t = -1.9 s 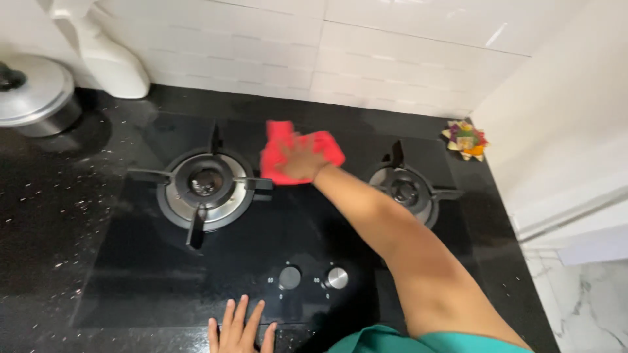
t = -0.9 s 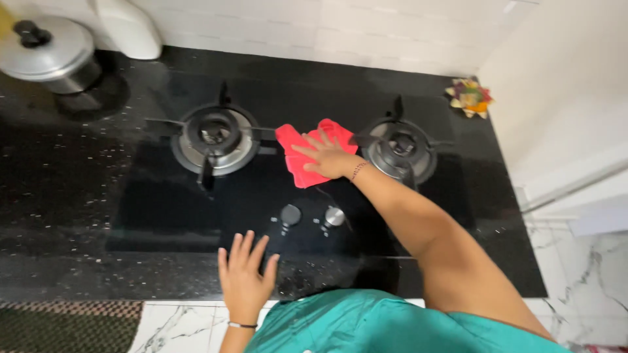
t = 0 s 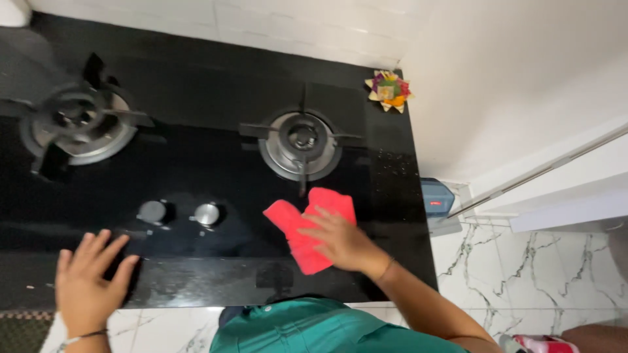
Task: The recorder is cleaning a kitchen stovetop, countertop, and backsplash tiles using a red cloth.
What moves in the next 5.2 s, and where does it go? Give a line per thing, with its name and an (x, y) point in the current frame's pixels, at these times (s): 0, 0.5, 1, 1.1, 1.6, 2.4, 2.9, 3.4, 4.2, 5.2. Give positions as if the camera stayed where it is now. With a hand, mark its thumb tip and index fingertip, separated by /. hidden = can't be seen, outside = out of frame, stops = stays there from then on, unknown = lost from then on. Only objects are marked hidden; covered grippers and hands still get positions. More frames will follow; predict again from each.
red cleaning cloth: (314, 227) (371, 172) (375, 151) (376, 154) (371, 168) (276, 235) (225, 257) (180, 271) (184, 267) (142, 275)
left hand: (135, 256)/(122, 239) (122, 267)/(109, 252) (115, 273)/(102, 258) (115, 271)/(103, 254) (138, 248)/(125, 231) (183, 258)/(159, 246) (228, 269)/(220, 252) (214, 240)/(198, 223) (217, 241)/(203, 224) (157, 245)/(148, 229)
right hand: (318, 245)/(302, 226) (354, 185)/(356, 163) (349, 162)/(358, 139) (349, 166)/(357, 144) (343, 185)/(348, 155) (267, 274)/(243, 244) (308, 231)/(293, 218) (313, 238)/(302, 226) stops

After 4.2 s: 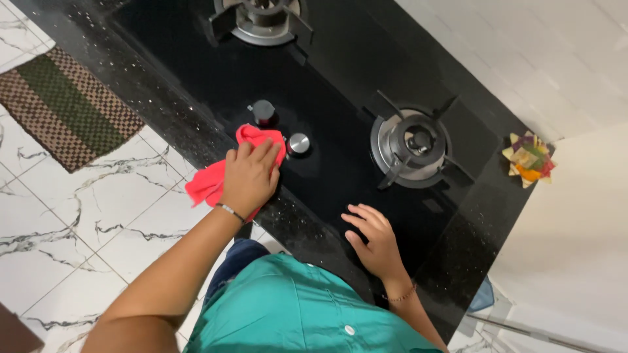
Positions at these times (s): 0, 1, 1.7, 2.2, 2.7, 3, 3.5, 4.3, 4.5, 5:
red cleaning cloth: (238, 169) (207, 148) (234, 89) (195, 127) (276, 198) (320, 227) (372, 138) (306, 96) (324, 87) (366, 39)
left hand: (276, 171)/(278, 149) (234, 136)/(237, 118) (269, 101)/(284, 99) (233, 120)/(237, 113) (313, 197)/(322, 182) (358, 210)/(367, 193) (238, 137)/(241, 123) (136, 76)/(140, 65) (138, 78)/(141, 63) (145, 81)/(147, 65)
right hand: (346, 234)/(345, 217) (346, 232)/(344, 216) (348, 229)/(347, 215) (348, 230)/(346, 216) (349, 234)/(347, 218) (349, 232)/(370, 196) (356, 151)/(393, 119) (296, 107)/(302, 78) (317, 93)/(323, 61) (352, 40)/(367, 21)

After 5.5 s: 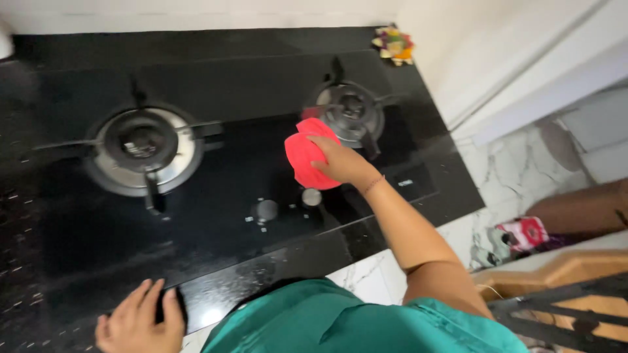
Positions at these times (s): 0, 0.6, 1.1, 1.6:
red cleaning cloth: (313, 155) (385, 187) (411, 188) (385, 82)
right hand: (313, 168)/(308, 140) (380, 203)/(381, 179) (417, 201)/(405, 181) (383, 82)/(378, 62)

